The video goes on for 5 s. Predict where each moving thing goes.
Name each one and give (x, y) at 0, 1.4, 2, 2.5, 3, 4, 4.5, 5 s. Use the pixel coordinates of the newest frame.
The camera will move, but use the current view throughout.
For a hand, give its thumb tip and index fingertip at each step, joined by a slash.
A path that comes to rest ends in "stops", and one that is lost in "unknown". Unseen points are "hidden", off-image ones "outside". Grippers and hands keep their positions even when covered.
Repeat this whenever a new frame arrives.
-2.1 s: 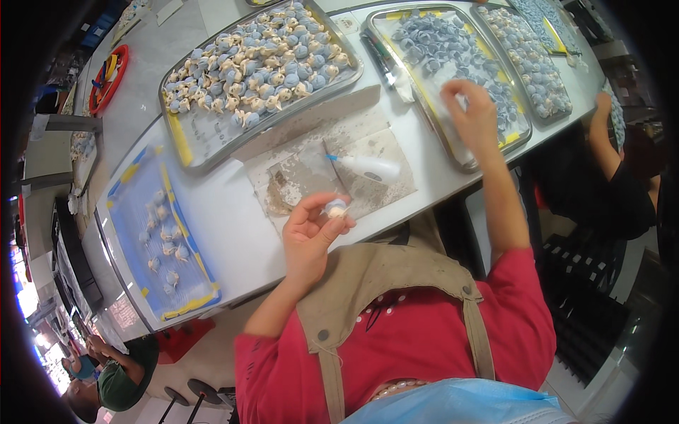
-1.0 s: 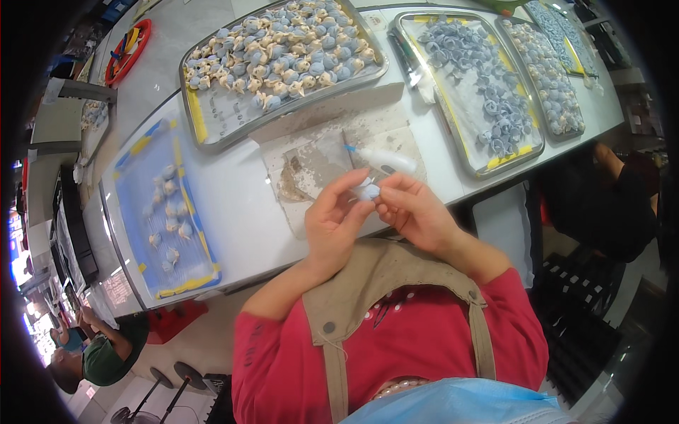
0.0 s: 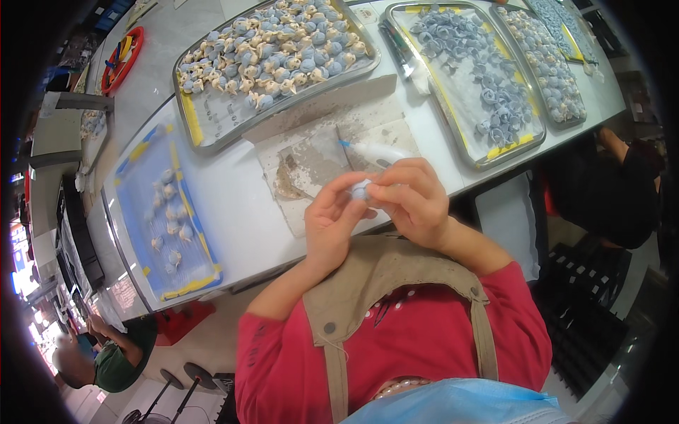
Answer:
white glue bottle with blue tip: (380, 155) (380, 155) (380, 155) (381, 152) (403, 147) (406, 199) (416, 192) (414, 192)
small blue and cream figurine head: (361, 191) (368, 218) (180, 233) hidden hidden hidden hidden hidden
small blue cap piece: (363, 191) (369, 219) (181, 233) hidden hidden hidden hidden hidden
small blue and cream figurine head: hidden hidden hidden hidden (263, 157) (345, 198) stops
left hand: (364, 204)/(362, 175) (371, 230)/(380, 208) (192, 231)/(178, 224) (235, 88)/(236, 71) (273, 154)/(266, 138) (352, 207)/(342, 180) (350, 206)/(340, 181) (348, 204)/(341, 182)
right hand: (377, 197)/(376, 190) (375, 228)/(364, 198) (391, 158)/(393, 136) (394, 165)/(401, 138) (404, 159)/(408, 142) (395, 208)/(416, 183) (404, 199)/(425, 178) (401, 196)/(422, 178)

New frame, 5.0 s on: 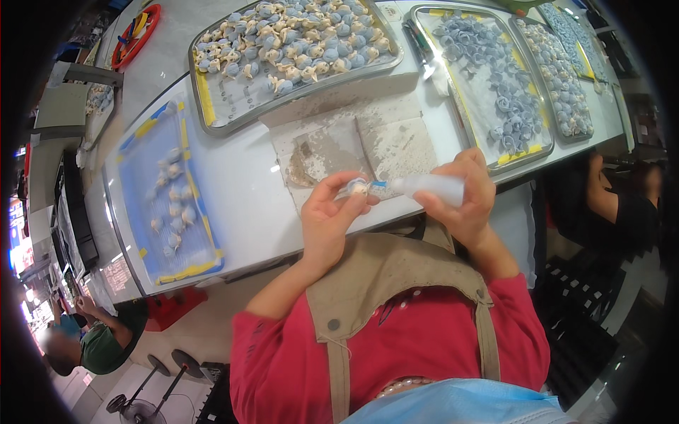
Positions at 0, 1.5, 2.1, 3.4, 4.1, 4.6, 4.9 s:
white glue bottle with blue tip: (431, 189) (397, 151) stops
small blue and cream figurine head: (359, 189) (379, 182) (372, 187) (388, 216) (358, 218) hidden hidden
small blue cap piece: hidden (391, 188) (375, 188) (389, 217) (359, 218) hidden hidden
left hand: (362, 196)/(356, 174) (371, 184)/(377, 167) (376, 201)/(374, 172) (383, 226)/(388, 206) (350, 224)/(349, 203) (205, 120)/(203, 107) (231, 71)/(232, 57)
right hand: (417, 192)/(438, 176) (393, 197)/(399, 176) (394, 199)/(392, 193) (386, 232)/(374, 193) (362, 223)/(348, 196) (407, 152)/(410, 131) (407, 164)/(413, 137)

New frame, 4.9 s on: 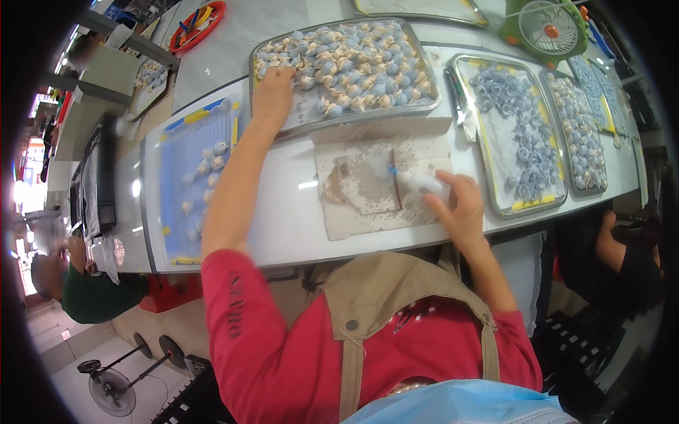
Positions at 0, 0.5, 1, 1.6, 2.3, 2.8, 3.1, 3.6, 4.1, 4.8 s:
white glue bottle with blue tip: (424, 183) (448, 193) (449, 228) (444, 227) (447, 219) (430, 173) stops
small blue and cream figurine head: hidden (375, 204) (386, 215) (383, 216) (380, 214) (385, 216) (392, 218) (399, 207) stops
small blue cap piece: hidden hidden hidden hidden hidden hidden hidden (505, 149) (404, 217) (403, 219)
left hand: (288, 84)/(292, 71) (375, 208)/(374, 186) (391, 226)/(390, 200) (388, 226)/(386, 202) (383, 220)/(383, 199) (385, 224)/(388, 200) (392, 225)/(394, 202) (405, 224)/(404, 193) stops
right hand: (432, 198)/(441, 175) (446, 202)/(453, 190) (438, 235)/(459, 219) (432, 233)/(453, 218) (438, 222)/(454, 210) (459, 166)/(464, 161) (515, 116)/(515, 111) (490, 153)/(494, 151) (418, 217)/(421, 212) (414, 224)/(410, 214)

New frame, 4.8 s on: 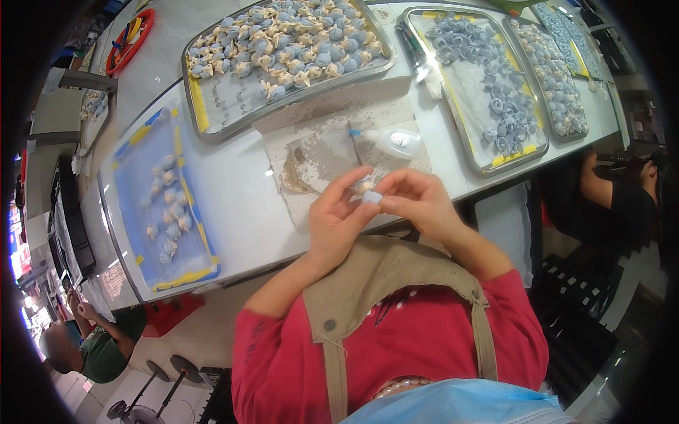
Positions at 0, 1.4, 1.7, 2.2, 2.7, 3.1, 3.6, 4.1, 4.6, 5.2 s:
white glue bottle with blue tip: (393, 141) (393, 141) (393, 141) (393, 141) (393, 141) (393, 141) (393, 141) (393, 147) (436, 183) (419, 202)
small blue and cream figurine head: (364, 188) (375, 205) (377, 223) (371, 215) (373, 223) (271, 197) hidden hidden hidden hidden
small blue cap piece: (371, 198) (376, 207) (378, 224) (372, 216) (373, 224) (271, 197) hidden hidden hidden hidden
small blue and cream figurine head: hidden hidden hidden hidden hidden hidden hidden (251, 124) (356, 185) (353, 193)
left hand: (374, 205)/(367, 169) (376, 221)/(377, 188) (377, 231)/(380, 199) (371, 232)/(375, 202) (377, 231)/(382, 212) (274, 203)/(266, 184) (235, 75)/(230, 66) (265, 121)/(263, 111) (359, 197)/(353, 171) (361, 205)/(351, 177)
right hand: (384, 202)/(378, 192) (380, 221)/(364, 182) (383, 227)/(369, 182) (376, 225)/(363, 187) (377, 230)/(357, 200) (376, 185)/(364, 164) (415, 143)/(416, 127) (402, 162)/(408, 138) (432, 190)/(445, 168) (408, 205)/(430, 186)

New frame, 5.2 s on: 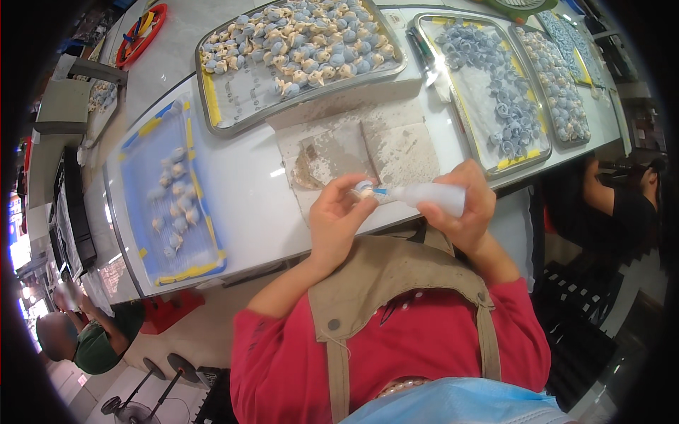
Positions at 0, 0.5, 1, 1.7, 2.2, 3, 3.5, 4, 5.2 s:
white glue bottle with blue tip: (431, 197) (439, 193) (437, 187) (401, 137) stops
small blue and cream figurine head: (363, 191) (364, 190) (357, 188) (367, 197) (376, 182) (372, 187) (378, 189) (389, 202) (385, 203)
small blue cap piece: hidden hidden hidden hidden (460, 112) (375, 188) (380, 189) (390, 203) (386, 204)
left hand: (371, 202)/(362, 175) (371, 200)/(360, 176) (360, 195)/(352, 174) (371, 212)/(360, 179) (377, 193)/(374, 165) (377, 200)/(373, 171) (380, 199)/(380, 175) (385, 213)/(387, 186) (383, 216)/(361, 170)
right hand: (418, 203)/(440, 184) (425, 197)/(446, 181) (426, 188)/(443, 172) (486, 101)/(488, 89) (457, 121)/(465, 106) (393, 204)/(392, 192) (398, 200)/(396, 183) (396, 211)/(382, 172) (389, 218)/(381, 190)

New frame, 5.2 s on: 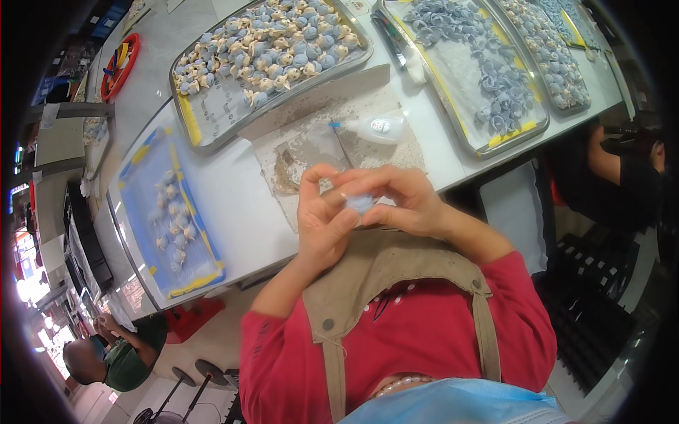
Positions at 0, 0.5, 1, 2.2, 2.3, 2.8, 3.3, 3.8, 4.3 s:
white glue bottle with blue tip: (377, 128) (377, 128) (377, 128) (369, 121) (387, 130) (409, 195) (399, 198) (404, 194) (398, 144)
small blue and cream figurine head: (360, 202) (319, 199) hidden hidden hidden hidden hidden hidden hidden
small blue cap piece: (361, 204) (321, 200) hidden hidden hidden hidden hidden hidden hidden
left hand: (356, 216)/(333, 171) (316, 209)/(305, 180) (224, 126)/(225, 108) (347, 206)/(341, 182) (347, 204)/(341, 180) (352, 205)/(344, 178) (350, 205)/(342, 179) (347, 202)/(341, 181) (349, 207)/(346, 184)
right hand: (366, 217)/(353, 190) (347, 205)/(333, 182) (397, 133)/(394, 126) (378, 133)/(381, 105) (390, 142)/(395, 120) (402, 199)/(421, 179) (392, 202)/(412, 182) (395, 197)/(415, 180) (396, 141)/(406, 129)

